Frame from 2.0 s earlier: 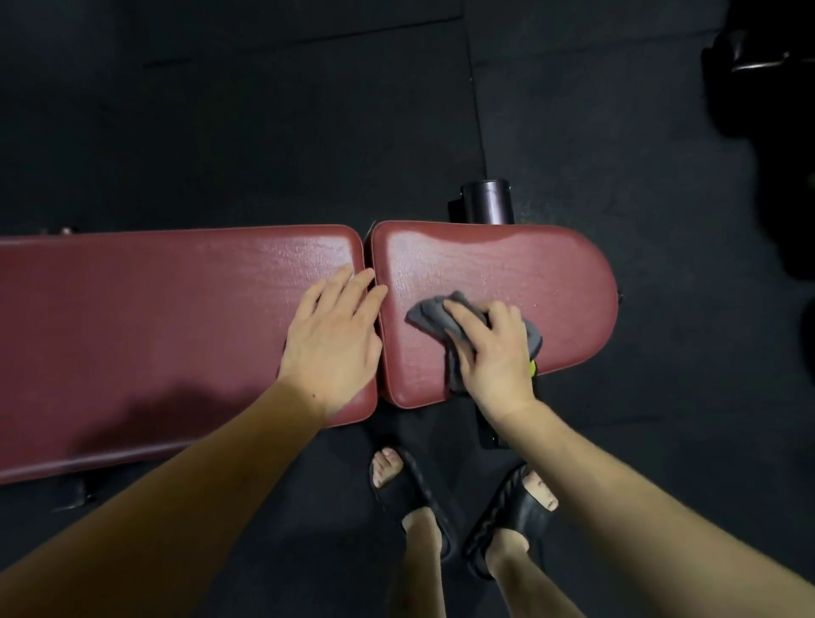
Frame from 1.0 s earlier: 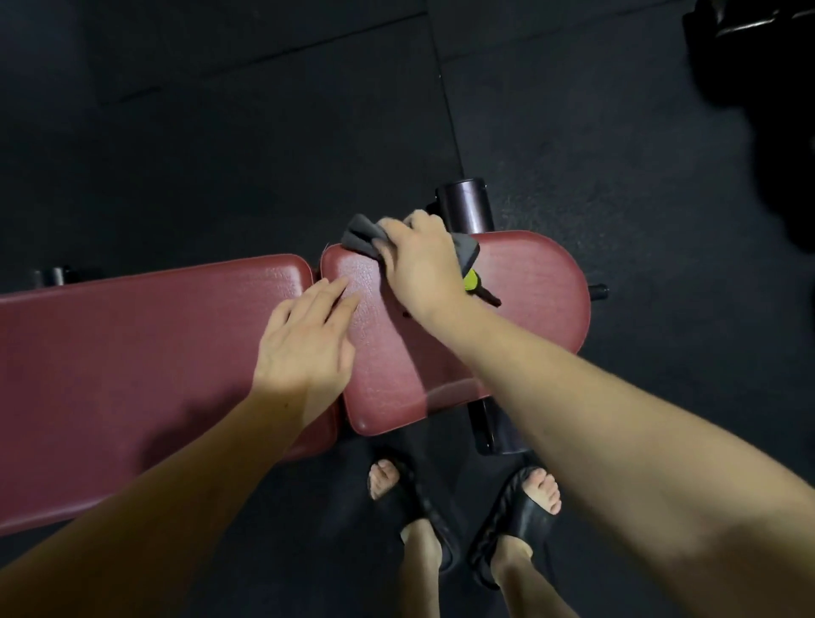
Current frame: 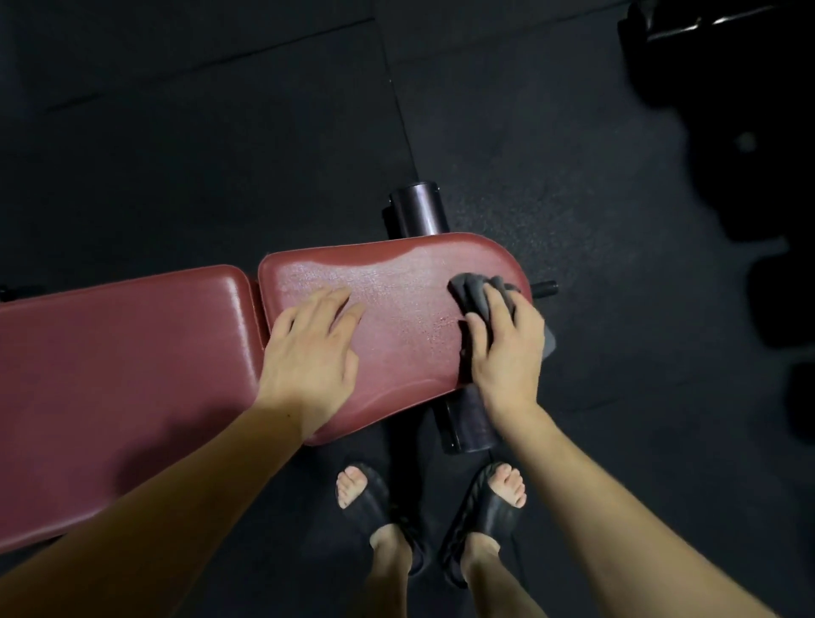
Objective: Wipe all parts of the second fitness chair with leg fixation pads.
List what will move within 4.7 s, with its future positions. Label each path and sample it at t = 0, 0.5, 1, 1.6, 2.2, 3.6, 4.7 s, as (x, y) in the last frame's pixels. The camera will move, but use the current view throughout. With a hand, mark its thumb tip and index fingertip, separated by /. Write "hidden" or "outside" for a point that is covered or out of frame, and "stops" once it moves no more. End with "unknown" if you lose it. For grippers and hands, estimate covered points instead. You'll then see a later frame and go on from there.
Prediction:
dark gray cleaning cloth: (497, 312) (478, 337) (446, 350) (396, 349) (321, 290) (346, 420) (410, 375)
left hand: (341, 346)/(352, 303) (343, 364)/(354, 321) (324, 371)/(335, 325) (295, 386)/(300, 341) (234, 390)/(237, 346) (263, 443)/(259, 396) (339, 431)/(331, 384)
right hand: (477, 314)/(491, 287) (468, 334)/(469, 307) (435, 351)/(432, 324) (379, 344)/(376, 322) (299, 272)/(298, 259) (327, 432)/(311, 423) (387, 377)/(380, 359)

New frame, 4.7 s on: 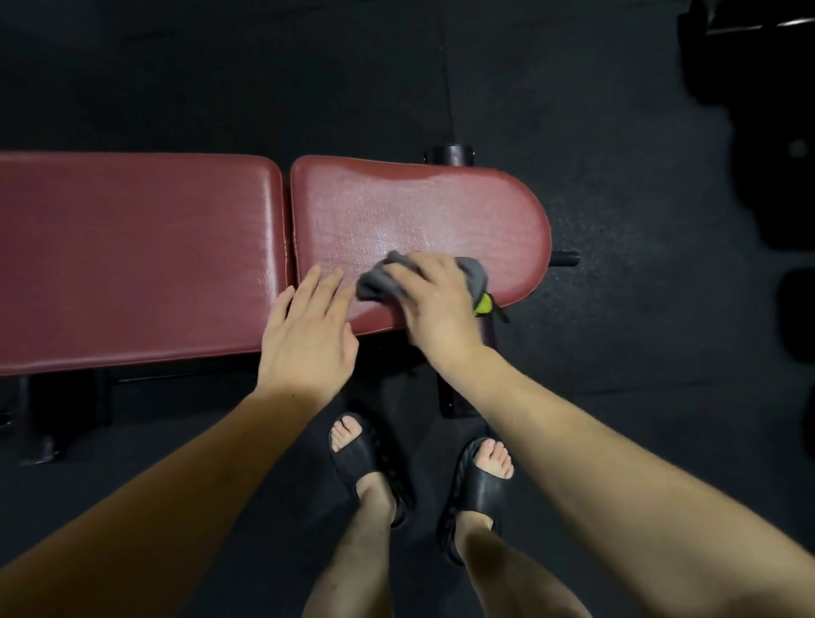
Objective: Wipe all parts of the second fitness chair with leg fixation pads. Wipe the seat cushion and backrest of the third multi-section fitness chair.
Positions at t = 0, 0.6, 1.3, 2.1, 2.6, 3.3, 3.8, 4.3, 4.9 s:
dark gray cleaning cloth: (420, 283) (404, 265) (361, 204) (417, 301) (539, 239) (436, 276) hidden hidden hidden
left hand: (344, 323)/(343, 280) (321, 309)/(320, 270) (282, 295)/(282, 256) (335, 313)/(335, 281) (424, 292)/(427, 261) (304, 264)/(307, 221) unknown
right hand: (397, 280)/(393, 264) (384, 243)/(382, 229) (340, 184)/(336, 176) (400, 298)/(396, 280) (550, 225)/(547, 216) (425, 257)/(431, 269) unknown

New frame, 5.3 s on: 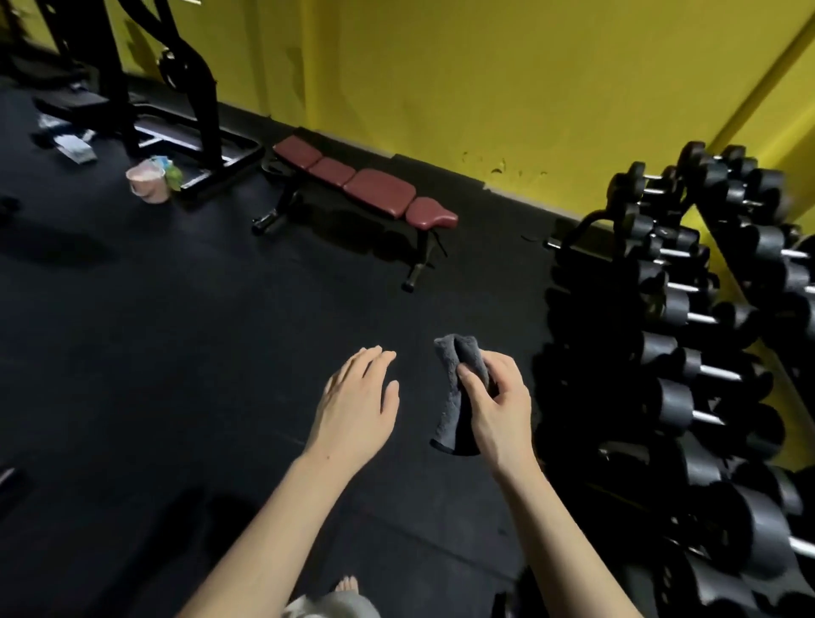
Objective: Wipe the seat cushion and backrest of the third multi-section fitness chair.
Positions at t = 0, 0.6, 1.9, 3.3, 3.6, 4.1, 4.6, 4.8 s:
dark gray cleaning cloth: (457, 392) (463, 193) (333, 80) (297, 134) (298, 138) (291, 145) (283, 145) (293, 139)
left hand: (389, 383)/(388, 354) (423, 202)/(418, 190) (310, 84)/(307, 81) (279, 140)/(283, 138) (277, 143)/(283, 139) (273, 140)/(279, 141) (268, 139)/(271, 138) (269, 142)/(272, 140)
right hand: (463, 370)/(459, 359) (463, 180)/(460, 175) (334, 74)/(333, 70) (298, 131)/(301, 128) (297, 133)/(299, 134) (288, 145)/(290, 142) (279, 145)/(280, 142) (291, 134)/(293, 134)

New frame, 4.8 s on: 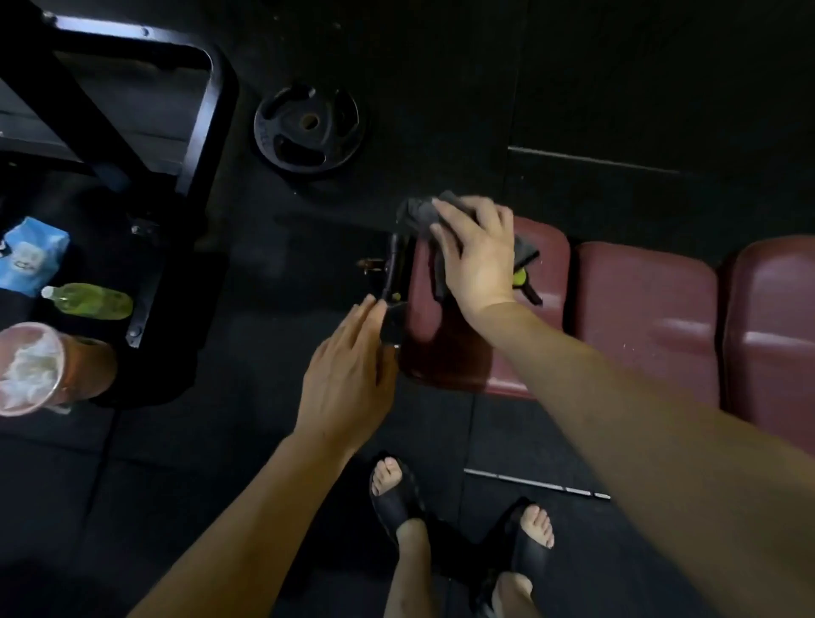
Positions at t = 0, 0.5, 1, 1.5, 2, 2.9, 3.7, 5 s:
dark gray cleaning cloth: (458, 240) (460, 280) (465, 361) (521, 315) (529, 302) (547, 250) (561, 295) (538, 367)
left hand: (386, 346)/(376, 300) (372, 373)/(364, 330) (370, 382)/(361, 341) (423, 347)/(429, 311) (448, 303)/(436, 267) (442, 306)/(425, 259) (440, 308)/(423, 261) (458, 326)/(453, 288)
right hand: (445, 218)/(444, 199) (444, 263)/(444, 241) (445, 355)/(442, 335) (514, 299)/(508, 279) (523, 286)/(521, 267) (547, 232)/(551, 220) (557, 277)/(558, 263) (540, 370)/(533, 347)

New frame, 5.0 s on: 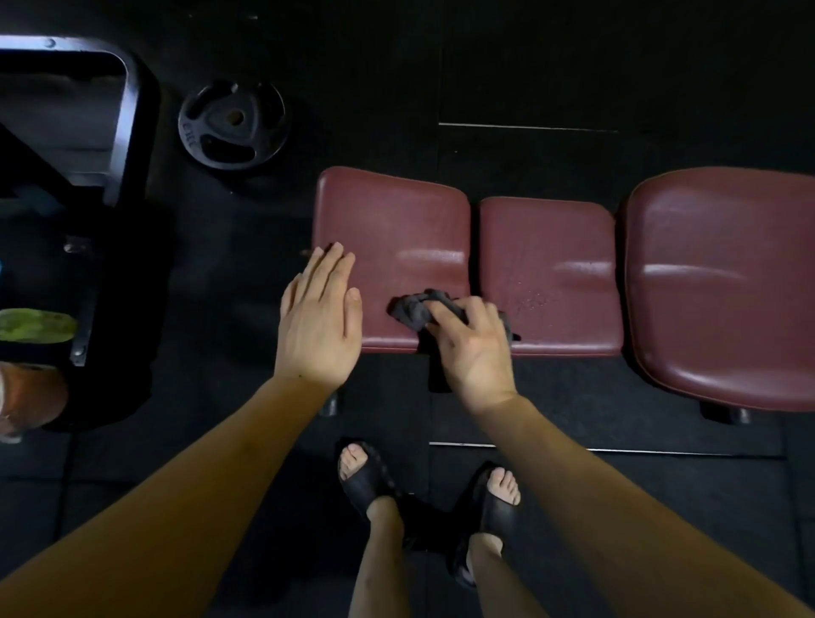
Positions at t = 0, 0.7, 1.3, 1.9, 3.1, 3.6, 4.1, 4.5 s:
dark gray cleaning cloth: (443, 321) (565, 205) (547, 226) (550, 227) (566, 222) (580, 220) (577, 206) (539, 299)
left hand: (346, 286)/(344, 253) (446, 239)/(443, 208) (444, 240)/(436, 210) (448, 245)/(436, 211) stops
right hand: (445, 323)/(438, 303) (551, 213)/(561, 186) (536, 236)/(544, 211) (539, 257)/(536, 225) (548, 233)/(547, 204) (556, 228)/(558, 201) (550, 195)/(554, 176) (522, 316)/(503, 291)

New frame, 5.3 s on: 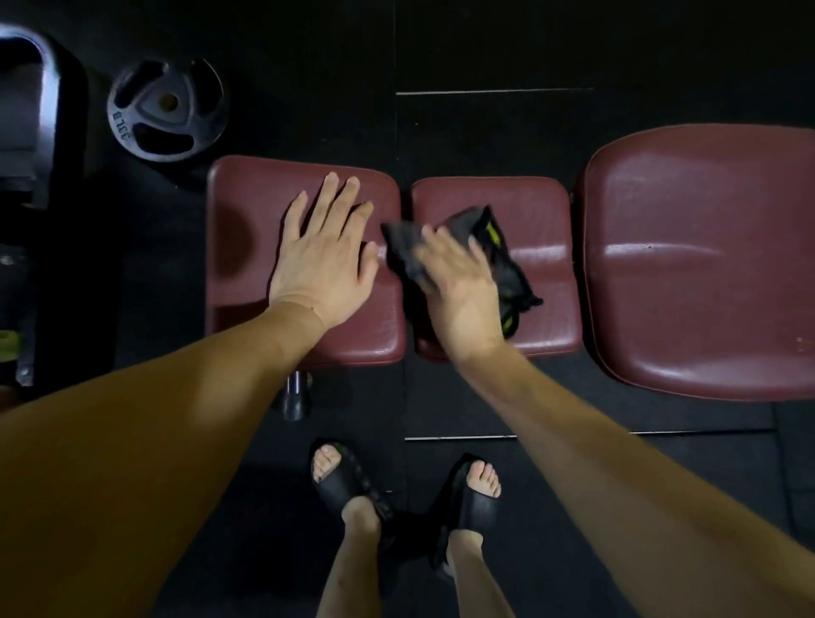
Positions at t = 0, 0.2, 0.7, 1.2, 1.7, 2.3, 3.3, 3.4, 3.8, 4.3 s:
dark gray cleaning cloth: (461, 270) (492, 328) (533, 313) (544, 317) (544, 235) (550, 208) (550, 195) (566, 198) (545, 210) (524, 251)
right hand: (429, 276)/(420, 250) (480, 345)/(463, 321) (522, 328)/(515, 283) (532, 335)/(530, 289) (530, 241)/(544, 201) (519, 196)/(537, 182) (533, 207)/(546, 182) (551, 206)/(571, 187) (534, 230)/(544, 205) (518, 272)/(523, 240)

